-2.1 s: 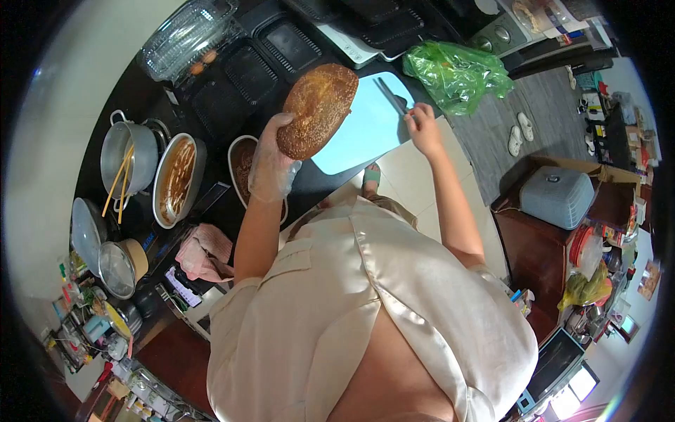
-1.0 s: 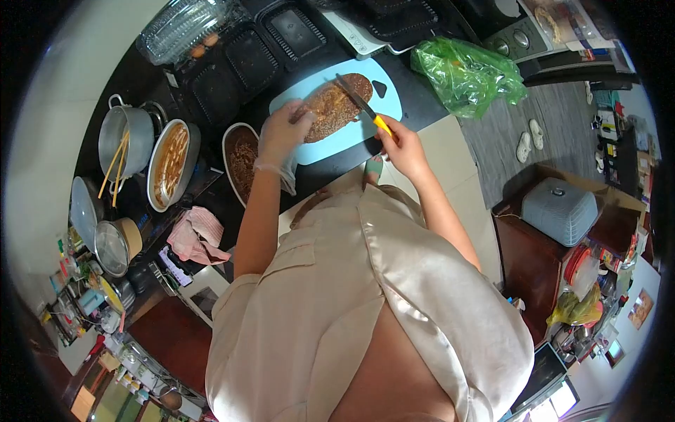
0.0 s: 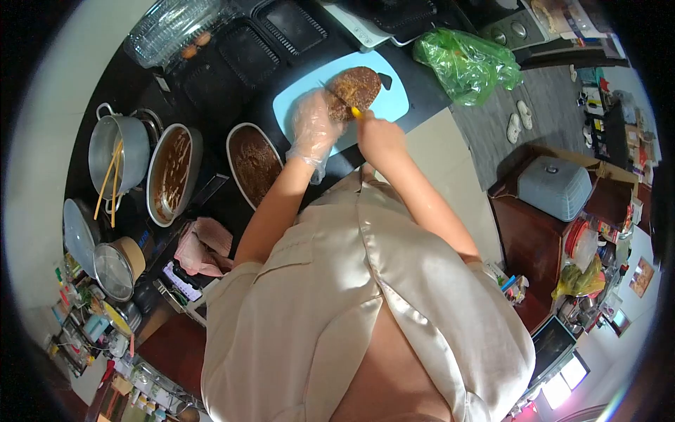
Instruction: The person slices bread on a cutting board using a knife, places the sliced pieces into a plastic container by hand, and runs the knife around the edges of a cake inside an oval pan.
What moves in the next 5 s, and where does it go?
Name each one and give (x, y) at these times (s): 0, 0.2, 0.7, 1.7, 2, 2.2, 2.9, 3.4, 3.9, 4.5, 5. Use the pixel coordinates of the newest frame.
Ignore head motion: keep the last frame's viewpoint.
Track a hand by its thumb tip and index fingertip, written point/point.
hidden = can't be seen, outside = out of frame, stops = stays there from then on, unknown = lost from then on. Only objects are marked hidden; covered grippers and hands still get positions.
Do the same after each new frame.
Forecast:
yellow-handled knife: (349, 107) (342, 101) (361, 125) (361, 137) (365, 132) (367, 120) (363, 110) (352, 104) (364, 112) (363, 108) (374, 101)
brown half loaf of bread: hidden hidden hidden (316, 104) (307, 93) (316, 93) (208, 109) (178, 102) (203, 96) (161, 139) (167, 167)
left hand: (341, 123)/(324, 91) (343, 122)/(327, 92) (342, 121)/(327, 93) (324, 124)/(308, 101) (321, 124)/(299, 80) (326, 129)/(306, 76) (227, 149)/(192, 94) (175, 140)/(160, 74) (190, 143)/(190, 54) (160, 179)/(145, 131) (171, 181)/(149, 168)
right hand: (360, 121)/(369, 124) (350, 117)/(360, 118) (367, 139)/(376, 142) (375, 157)/(380, 160) (377, 154)/(378, 159) (377, 142)/(375, 148) (372, 131)/(368, 141) (364, 124)/(362, 135) (374, 135)/(370, 144) (372, 131)/(368, 140) (384, 125)/(379, 136)

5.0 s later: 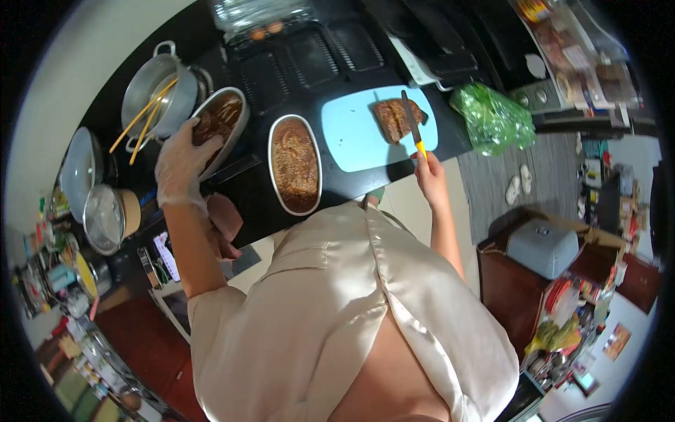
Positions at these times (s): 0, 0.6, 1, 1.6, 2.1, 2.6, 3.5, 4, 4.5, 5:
yellow-handled knife: (415, 130) (423, 154) (417, 145) (428, 154) (404, 137) (399, 135) (391, 141) (396, 166) (405, 163) (417, 149)
brown crusted bread loaf: (398, 118) (402, 119) (389, 120) (402, 121) (392, 122) (392, 121) (396, 122) (403, 122) (410, 124) (428, 119)
left hand: (214, 139)/(194, 121) (410, 115)/(393, 99) (392, 116)/(376, 96) (380, 133)/(393, 122) (375, 127)/(353, 110) (381, 117)/(361, 112) (380, 119)/(359, 112) (379, 118)/(360, 113) (370, 126)/(358, 111) (365, 144)/(359, 120)
right hand: (419, 152)/(410, 161) (426, 167)/(416, 177) (421, 156)/(411, 164) (434, 170)/(425, 178) (413, 155)/(416, 166) (406, 152)/(412, 163) (392, 158)/(400, 167) (400, 184)/(407, 191) (415, 182)/(419, 190) (422, 167)/(425, 178)

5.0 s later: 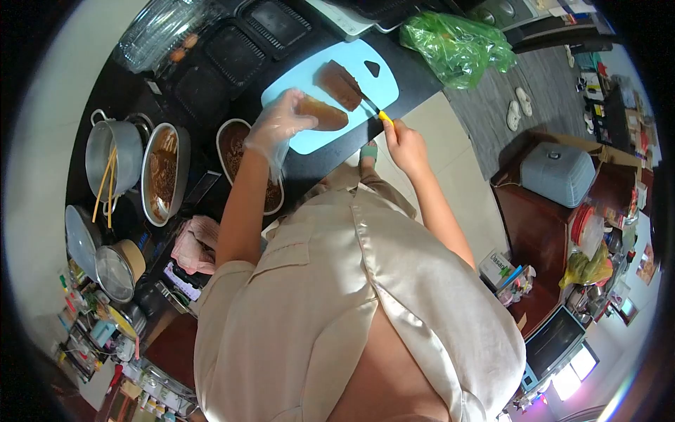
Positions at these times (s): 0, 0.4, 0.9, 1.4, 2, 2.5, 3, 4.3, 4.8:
yellow-handled knife: (372, 105) (369, 102) (362, 109) (349, 112) (351, 123) (344, 117) (328, 105) (336, 122) (336, 129)
brown bread strip: (320, 113) (320, 119) (317, 101) (325, 97) stops
left hand: (314, 119)/(302, 96) (312, 130)/(309, 107) (318, 114)/(301, 95) (328, 106)/(317, 91) (329, 104)/(315, 89) (324, 111)/(313, 95) (322, 109)/(312, 93) (317, 113)/(307, 100) (316, 111)/(306, 97)
right hand: (384, 124)/(392, 134) (383, 121)/(390, 130) (370, 125)/(378, 132) (357, 127)/(368, 133) (359, 141)/(369, 147) (353, 135)/(364, 143) (337, 125)/(350, 133) (339, 138)/(351, 146) (341, 146)/(353, 151)

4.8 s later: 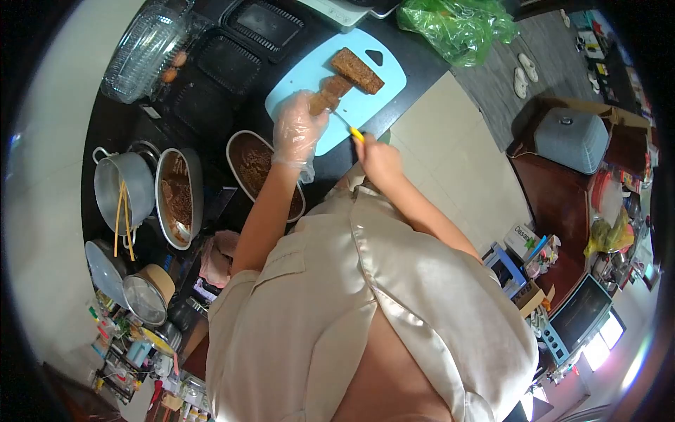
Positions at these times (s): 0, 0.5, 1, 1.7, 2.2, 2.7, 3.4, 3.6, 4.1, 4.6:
yellow-handled knife: (347, 124) (344, 120) (345, 126) (326, 113) (351, 133) (338, 127) (339, 131) (327, 120) (336, 132) (322, 123)
left hand: (325, 111)/(311, 98) (324, 119)/(308, 106) (319, 120)/(302, 105) (319, 120)/(307, 104) (321, 120)/(302, 104) (318, 123)/(298, 109) stops
right hand: (355, 142)/(368, 145) (355, 139)/(368, 145) (355, 144)/(368, 150) (336, 129)/(350, 134) (360, 151)/(371, 153) (349, 145)/(362, 151) (348, 146)/(364, 154) (337, 136)/(352, 143) (340, 145)/(356, 152) (331, 138)/(345, 141)

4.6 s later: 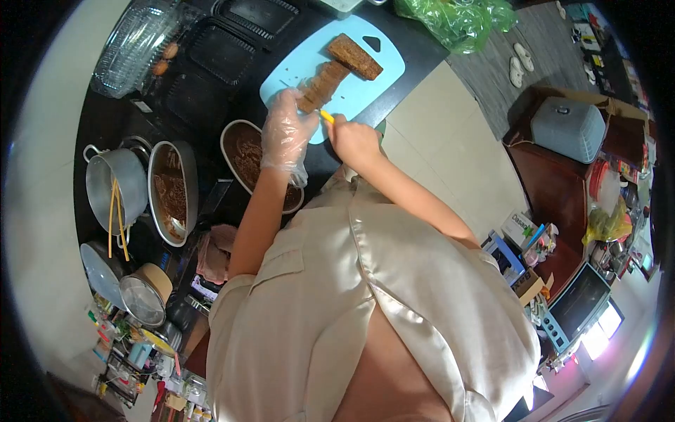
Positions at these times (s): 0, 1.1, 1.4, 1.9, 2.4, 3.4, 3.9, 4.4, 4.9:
yellow-handled knife: (319, 111) (351, 115) (360, 94) (406, 70) (388, 66) (372, 91) (369, 99) (375, 83) (379, 85)
small bread slice: hidden (292, 95) (274, 65) (288, 18) (286, 20) outside stops
small bread slice: hidden hidden hidden hidden hidden hidden (306, 107) (259, 1) outside
left hand: (316, 114)/(300, 99) (279, 87)/(282, 83) (259, 60)/(259, 54) (289, 5)/(286, 1) (284, 15)/(280, 13) (302, 77)/(292, 78) (299, 104)/(297, 96) (257, 0)/outside outside
right hand: (328, 126)/(343, 129) (366, 135)/(375, 142) (379, 111)/(389, 116) (422, 90)/(430, 103) (405, 84)/(413, 95) (394, 101)/(404, 109) (390, 108)/(401, 115) (395, 95)/(408, 109) (399, 96)/(411, 110)

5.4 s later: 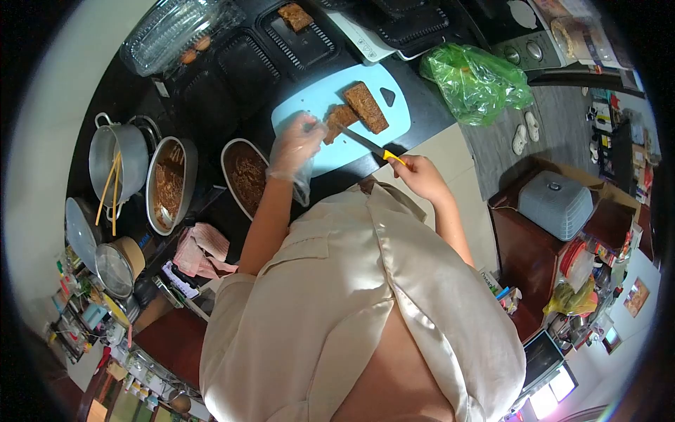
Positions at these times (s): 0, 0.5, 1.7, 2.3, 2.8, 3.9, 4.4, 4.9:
yellow-handled knife: (378, 150) (377, 149) (363, 157) (379, 142) (381, 140) (384, 146) (386, 144) (379, 143)
small bread slice: (328, 133) (300, 75) (308, 28) stops
small bread slice: hidden hidden (329, 131) (272, 30) (277, 23) (273, 20) (273, 20) hidden
small bread slice: hidden hidden hidden hidden hidden (336, 119) (317, 103) (282, 26)
left hand: (325, 128)/(318, 127) (298, 71)/(292, 61) (327, 121)/(319, 119) (265, 25)/(264, 19) (269, 20)/(268, 16) (326, 118)/(327, 113) (311, 103)/(314, 92) (276, 20)/(274, 14)
right hand: (391, 162)/(399, 175) (390, 162)/(398, 177) (379, 169)/(389, 178) (394, 157)/(402, 173) (395, 155)/(401, 171) (398, 158)/(405, 169) (399, 157)/(406, 170) (392, 156)/(398, 169)

